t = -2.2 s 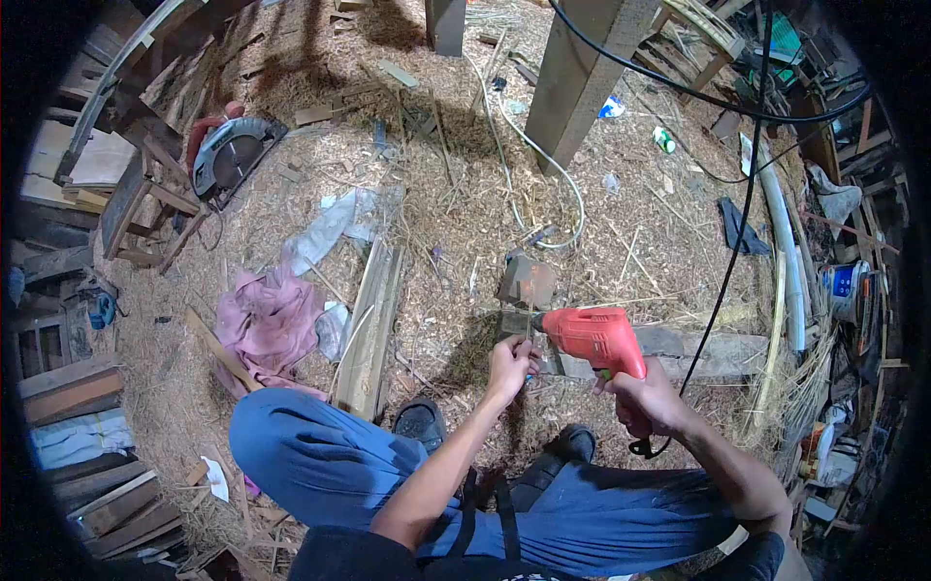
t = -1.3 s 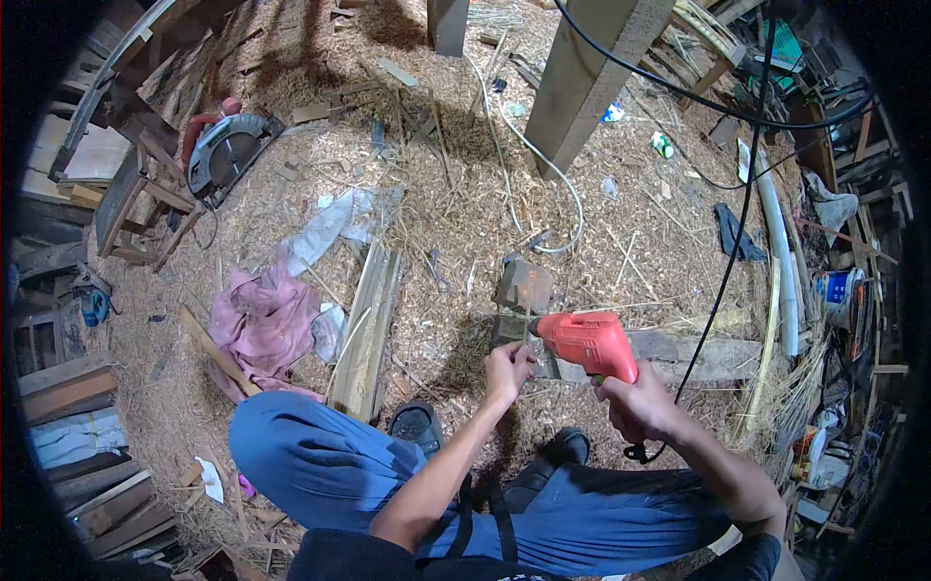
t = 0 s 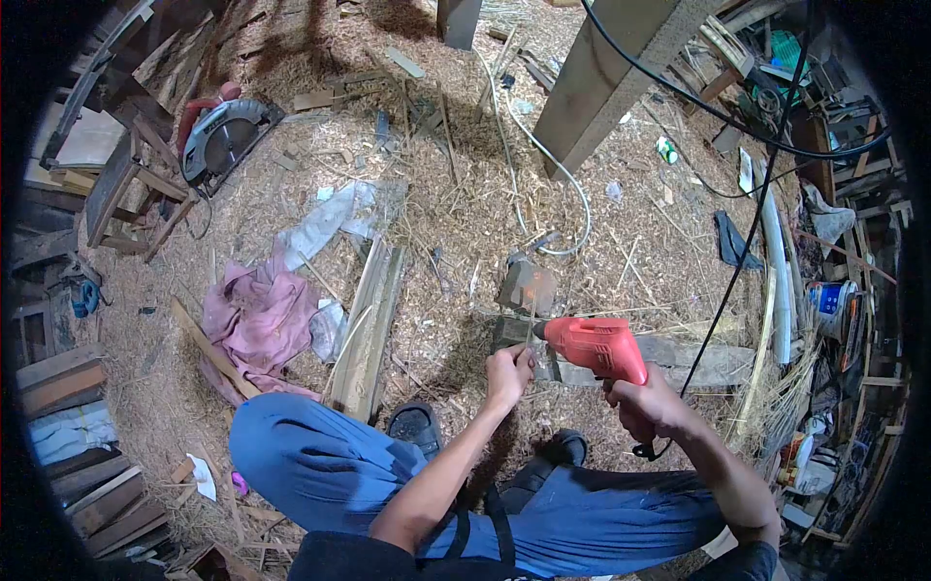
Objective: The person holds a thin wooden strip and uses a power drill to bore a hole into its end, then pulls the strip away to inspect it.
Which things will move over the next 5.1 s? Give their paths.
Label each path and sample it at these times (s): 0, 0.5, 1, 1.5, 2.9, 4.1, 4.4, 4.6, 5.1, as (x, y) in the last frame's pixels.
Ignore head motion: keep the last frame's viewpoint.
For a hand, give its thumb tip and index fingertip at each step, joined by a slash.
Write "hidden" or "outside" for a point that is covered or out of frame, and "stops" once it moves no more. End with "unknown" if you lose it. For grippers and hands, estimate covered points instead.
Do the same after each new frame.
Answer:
red power drill: (598, 347) (599, 346) (597, 346) (597, 345) (687, 256) (659, 222) (676, 224) (686, 233) (676, 242)
thin wooden strip: (529, 330) (530, 329) (530, 329) (529, 329) (539, 182) (502, 128) (476, 129) (493, 137) (504, 133)
left hand: (528, 345)/(532, 352) (526, 345)/(529, 348) (526, 345)/(529, 351) (525, 345)/(529, 345) (527, 227)/(531, 225) (513, 164)/(513, 152) (484, 167)/(486, 159) (500, 172)/(501, 163) (509, 168)/(510, 162)
right hand: (612, 391)/(608, 384) (612, 389)/(609, 382) (611, 387)/(606, 379) (612, 386)/(608, 380) (684, 340)/(663, 319) (655, 338)/(645, 304) (663, 345)/(648, 317) (672, 349)/(657, 320) (671, 357)/(650, 326)

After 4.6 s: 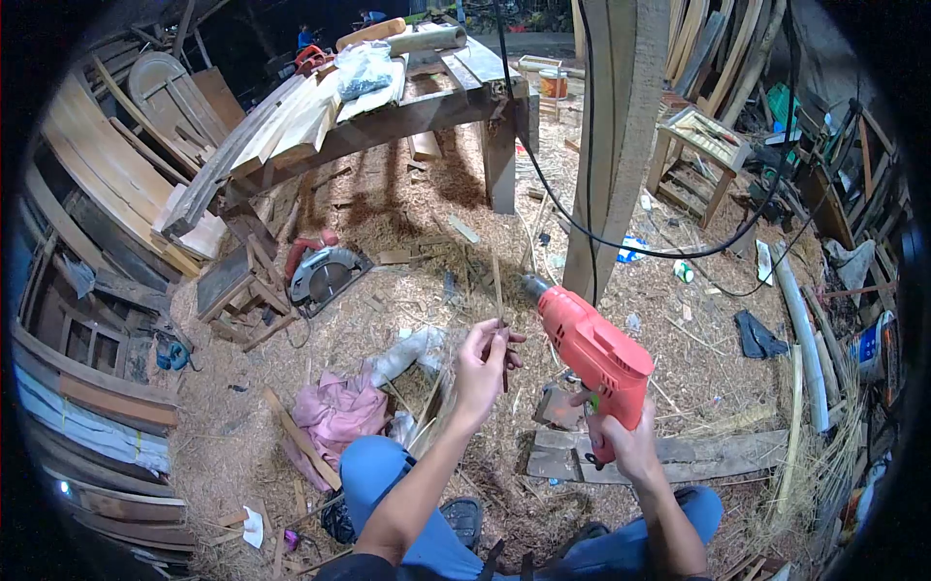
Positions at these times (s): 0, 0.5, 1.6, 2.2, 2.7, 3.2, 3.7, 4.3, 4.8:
red power drill: (598, 347) (601, 354) (593, 373) (583, 372) (586, 374) (577, 370) (574, 369) (588, 356) (580, 372)
left hand: (502, 328)/(505, 322) (507, 325)/(511, 320) (494, 323)/(497, 312) (496, 322)/(497, 310) (491, 329)/(492, 310) (486, 331)/(485, 312) (474, 323)/(475, 313) (480, 323)/(483, 315) (482, 325)/(482, 314)
right hand: (595, 415)/(585, 399) (603, 423)/(591, 406) (599, 440)/(591, 408) (587, 432)/(580, 421) (588, 431)/(585, 424) (582, 430)/(575, 407) (584, 430)/(568, 409) (592, 414)/(576, 398) (586, 437)/(577, 406)

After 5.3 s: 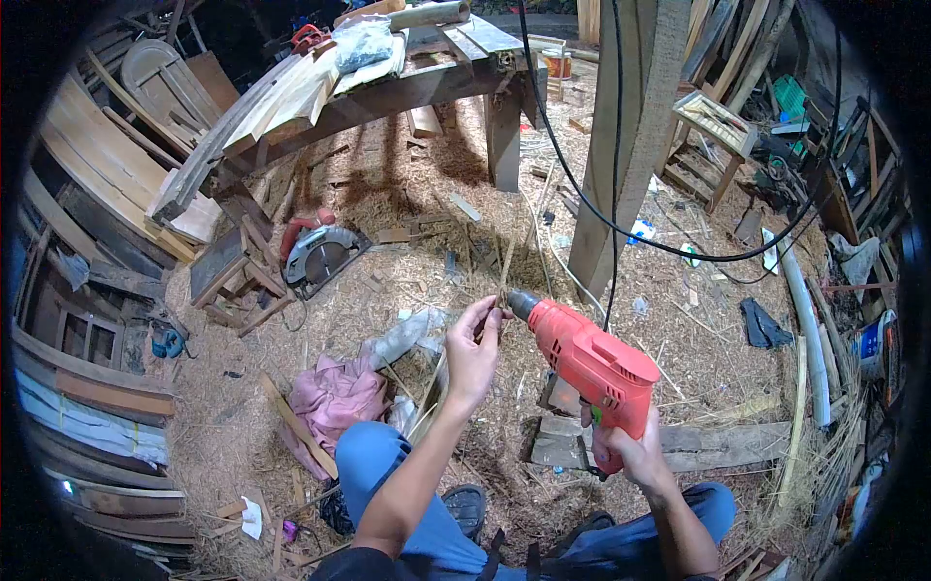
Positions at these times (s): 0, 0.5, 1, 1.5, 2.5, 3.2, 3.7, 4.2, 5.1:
right hand: (602, 427)/(594, 413) (601, 428)/(595, 413) (602, 428)/(596, 414) (603, 430)/(594, 414) (602, 428)/(596, 415) (599, 421)/(591, 405) (585, 412)/(579, 384) (594, 419)/(593, 393) (600, 434)/(606, 392)

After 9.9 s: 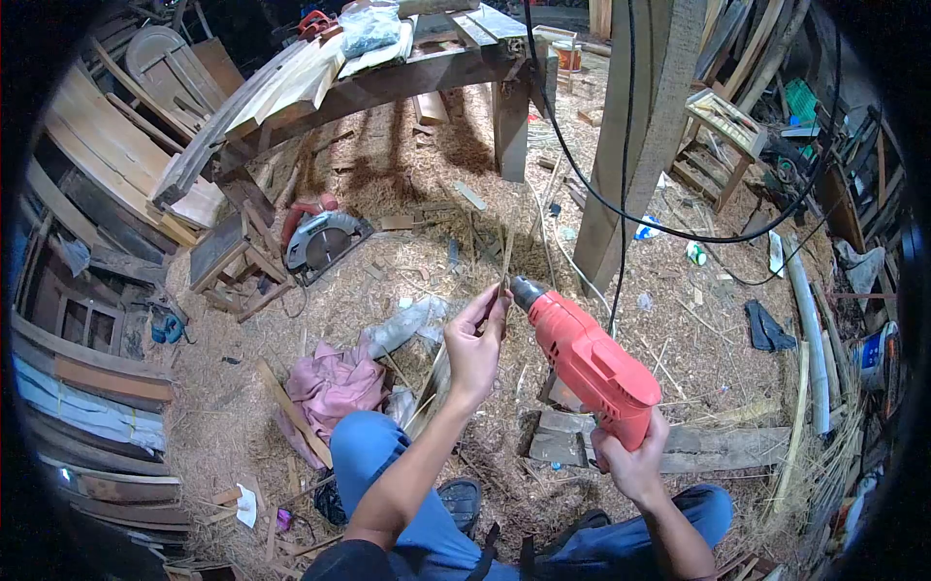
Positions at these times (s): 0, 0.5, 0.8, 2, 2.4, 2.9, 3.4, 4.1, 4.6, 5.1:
thin wooden strip: (505, 270) (507, 271) (524, 270) (508, 272) stops
right hand: (595, 435)/(603, 395) (597, 433)/(605, 390) (597, 434)/(606, 386) (599, 434)/(607, 392) (598, 434)/(606, 390) (599, 433)/(610, 382) (601, 436)/(620, 376) (604, 429)/(608, 390) stops

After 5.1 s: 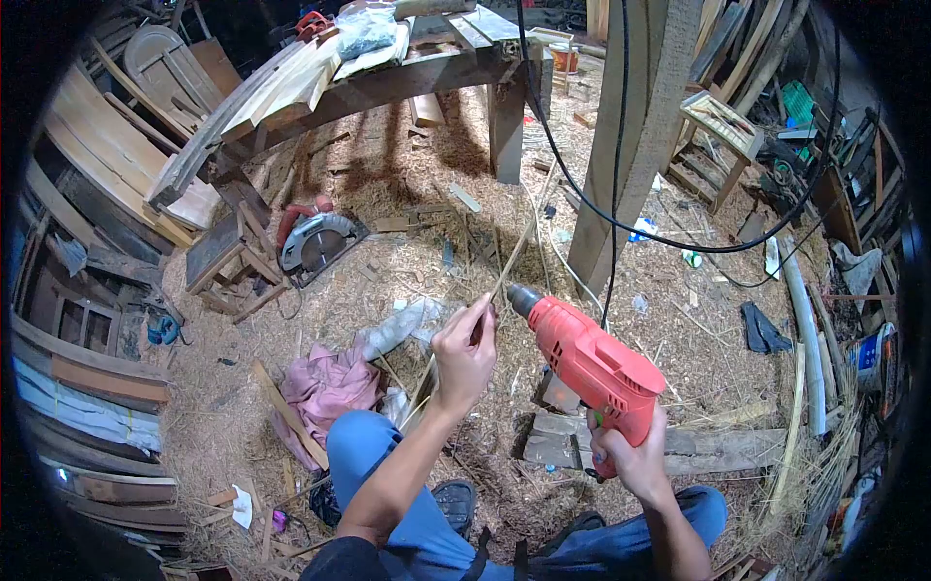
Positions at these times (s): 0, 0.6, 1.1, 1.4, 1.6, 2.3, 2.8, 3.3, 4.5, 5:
red power drill: (598, 363) (599, 364) (597, 364) (597, 362) (604, 363) (627, 374) (631, 407) (617, 427) stops
thin wooden strip: (503, 276) (503, 277) (503, 275) (503, 274) (487, 278) (551, 349) (559, 408) (557, 419) stops
left hand: (488, 310)/(486, 290) (487, 313)/(487, 291) (487, 312)/(485, 291) (488, 308)/(486, 290) (483, 303)/(483, 291) (543, 355)/(545, 355) (548, 419)/(548, 423) (548, 431)/(547, 438) stops
right hand: (598, 431)/(601, 396) (598, 433)/(602, 407) (598, 428)/(601, 399) (601, 426)/(605, 391) (609, 428)/(615, 385) (634, 423)/(636, 387) (641, 438)/(639, 413) (630, 456)/(628, 438) stops

